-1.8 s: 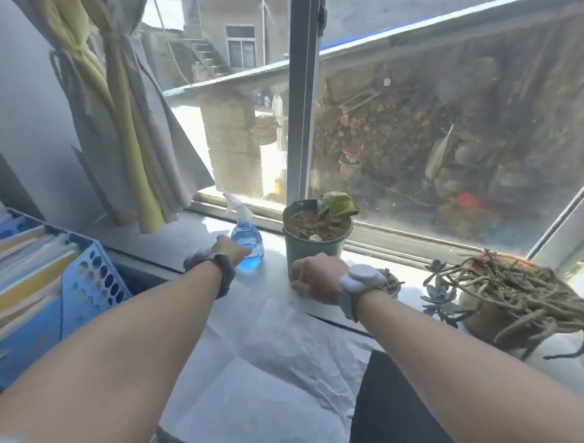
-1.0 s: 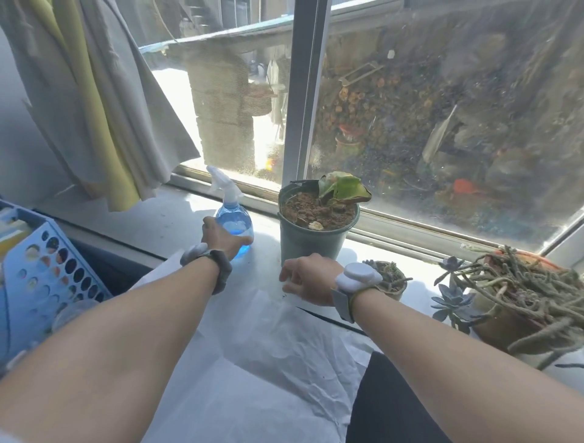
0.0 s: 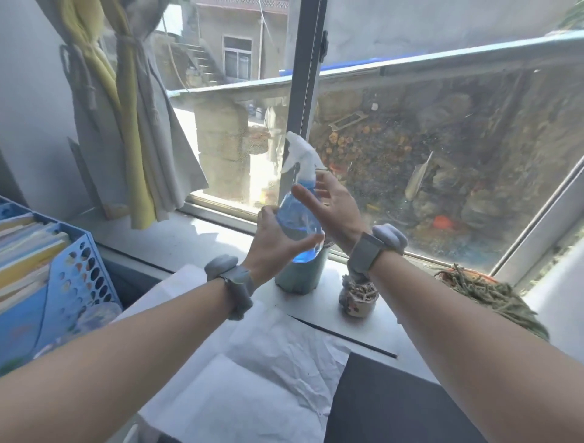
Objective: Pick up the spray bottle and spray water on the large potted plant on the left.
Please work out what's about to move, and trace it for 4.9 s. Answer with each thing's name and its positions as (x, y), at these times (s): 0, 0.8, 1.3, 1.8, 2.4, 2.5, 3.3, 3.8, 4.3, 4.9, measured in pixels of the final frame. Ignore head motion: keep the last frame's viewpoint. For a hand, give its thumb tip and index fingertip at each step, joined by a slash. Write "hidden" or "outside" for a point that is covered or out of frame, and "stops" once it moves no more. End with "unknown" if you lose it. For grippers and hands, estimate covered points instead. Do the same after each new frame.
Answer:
blue spray bottle with white trigger head: (301, 206) (378, 274) (379, 302) (358, 281) (333, 274) (332, 276) (346, 289) (352, 278) (347, 283) (335, 288)
left hand: (323, 240)/(288, 215) (389, 279)/(384, 286) (401, 320)/(388, 320) (365, 273)/(370, 288) (335, 264)/(344, 285) (331, 264)/(341, 285) (352, 281)/(358, 300) (364, 271)/(362, 290) (356, 279)/(363, 291) (341, 289)/(355, 293)
right hand: (292, 188)/(303, 181) (373, 219)/(362, 226) (361, 250)/(353, 261) (324, 224)/(326, 240) (321, 224)/(321, 233) (317, 224)/(318, 233) (339, 222)/(333, 238) (349, 211)/(344, 224) (335, 212)/(334, 214) (310, 215)/(320, 246)

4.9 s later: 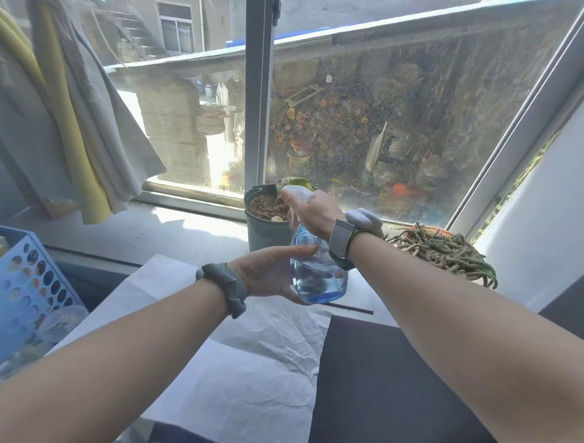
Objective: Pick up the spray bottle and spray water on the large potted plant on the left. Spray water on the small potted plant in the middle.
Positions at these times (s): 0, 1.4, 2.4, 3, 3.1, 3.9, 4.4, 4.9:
blue spray bottle with white trigger head: (316, 256) (319, 237) (370, 305) (366, 304) (364, 304) (355, 299) stops
left hand: (322, 256)/(334, 258) (325, 229)/(333, 237) (385, 296)/(380, 314) (381, 293)/(378, 315) (379, 292)/(377, 313) (365, 287)/(367, 306) (364, 288)/(367, 307) (362, 284)/(365, 308)
right hand: (283, 188)/(295, 218) (303, 168)/(305, 183) (354, 241)/(357, 257) (356, 241)/(357, 251) (355, 240)/(357, 250) (347, 234)/(349, 238) (347, 235)/(349, 239) (350, 238)/(354, 248)

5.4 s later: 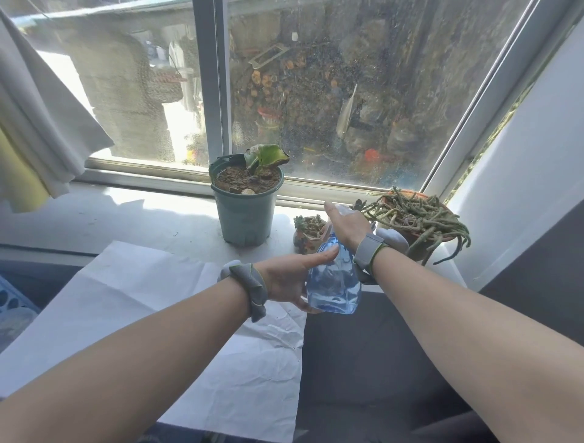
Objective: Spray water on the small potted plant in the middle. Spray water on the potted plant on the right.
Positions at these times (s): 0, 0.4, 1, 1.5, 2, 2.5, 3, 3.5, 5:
blue spray bottle with white trigger head: (333, 268) (336, 272) (373, 270) (384, 268) (391, 268) (392, 270) (462, 271) (489, 279) (480, 251)
left hand: (341, 253)/(344, 272) (344, 261)/(351, 279) (386, 262)/(392, 281) (398, 259)/(398, 275) (408, 259)/(411, 277) (405, 261)/(403, 275) (486, 260)/(472, 280) (513, 267)/(507, 286) (500, 227)/(498, 256)
right hand: (328, 201)/(330, 208) (323, 203)/(326, 211) (352, 192)/(346, 221) (363, 189)/(356, 221) (369, 187)/(361, 220) (372, 190)/(366, 224) (460, 189)/(446, 192) (486, 196)/(469, 202) (452, 205)/(459, 219)

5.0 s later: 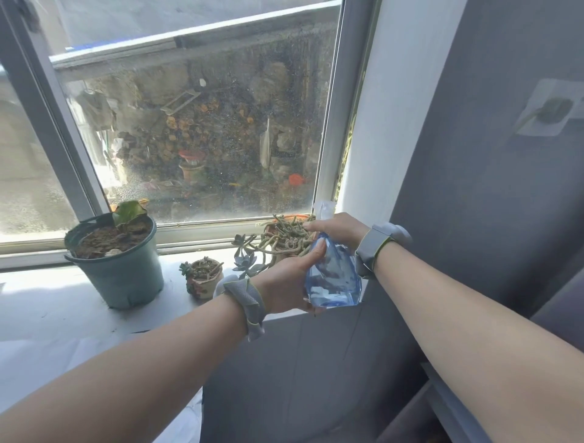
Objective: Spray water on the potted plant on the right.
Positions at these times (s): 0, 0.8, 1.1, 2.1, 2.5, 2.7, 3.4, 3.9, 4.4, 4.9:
blue spray bottle with white trigger head: (330, 262) (315, 271) (324, 272) (355, 279) (350, 280) (346, 283) (321, 293) (320, 294) (332, 292) (348, 278)
left hand: (328, 240)/(342, 263) (311, 253)/(327, 271) (322, 253)/(336, 271) (357, 256)/(372, 275) (352, 258)/(363, 276) (347, 262)/(362, 279) (324, 279)/(337, 297) (324, 282)/(335, 297) (334, 274)/(345, 295) (348, 256)/(354, 279)
right hand: (303, 226)/(318, 235) (278, 220)/(291, 241) (296, 223)/(308, 245) (332, 219)/(334, 242) (336, 221)/(333, 242) (325, 218)/(323, 236) (290, 231)/(298, 258) (289, 231)/(294, 262) (306, 229)/(306, 253) (330, 222)/(330, 238)

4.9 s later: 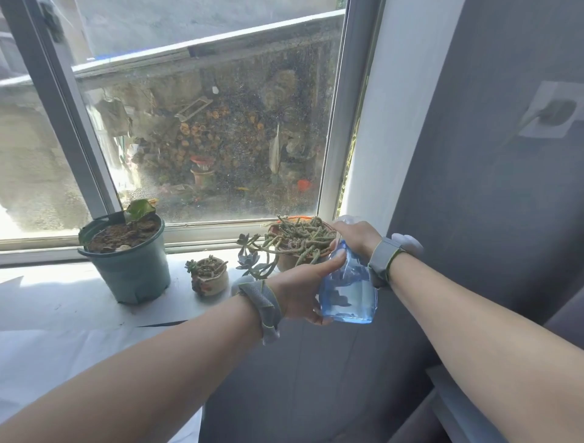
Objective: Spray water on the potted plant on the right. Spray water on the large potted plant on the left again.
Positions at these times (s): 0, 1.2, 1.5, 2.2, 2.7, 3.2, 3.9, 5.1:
blue spray bottle with white trigger head: (348, 277) (333, 251) (327, 243) (316, 241) (309, 255) (314, 270) (328, 293) (226, 268)
left hand: (346, 254)/(353, 277) (330, 231)/(334, 251) (321, 223)/(326, 242) (307, 221)/(315, 239) (304, 243)/(312, 257) (309, 258)/(317, 272) (330, 286)/(332, 296) (229, 268)/(233, 270)
right hand: (331, 222)/(331, 238) (324, 202)/(327, 216) (314, 198)/(319, 210) (302, 196)/(307, 207) (285, 207)/(291, 215) (296, 216)/(301, 234) (317, 230)/(319, 246) (205, 210)/(206, 223)

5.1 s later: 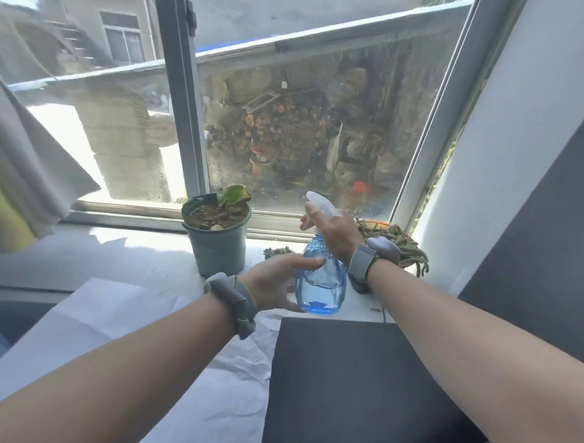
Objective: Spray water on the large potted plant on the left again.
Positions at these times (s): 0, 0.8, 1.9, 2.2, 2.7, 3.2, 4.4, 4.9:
blue spray bottle with white trigger head: (321, 264) (247, 251) (267, 245) (265, 242) (260, 243) (252, 252) (275, 246) (265, 245)
left hand: (328, 265)/(329, 267) (244, 235)/(254, 251) (264, 228)/(275, 242) (261, 222)/(275, 238) (255, 225)/(269, 240) (248, 232)/(262, 247) (269, 227)/(281, 244) (261, 227)/(274, 243)
right hand: (309, 204)/(303, 216) (226, 191)/(235, 221) (244, 181)/(253, 199) (242, 175)/(251, 205) (222, 182)/(238, 198) (219, 192)/(225, 216) (251, 182)/(261, 213) (234, 181)/(247, 215)

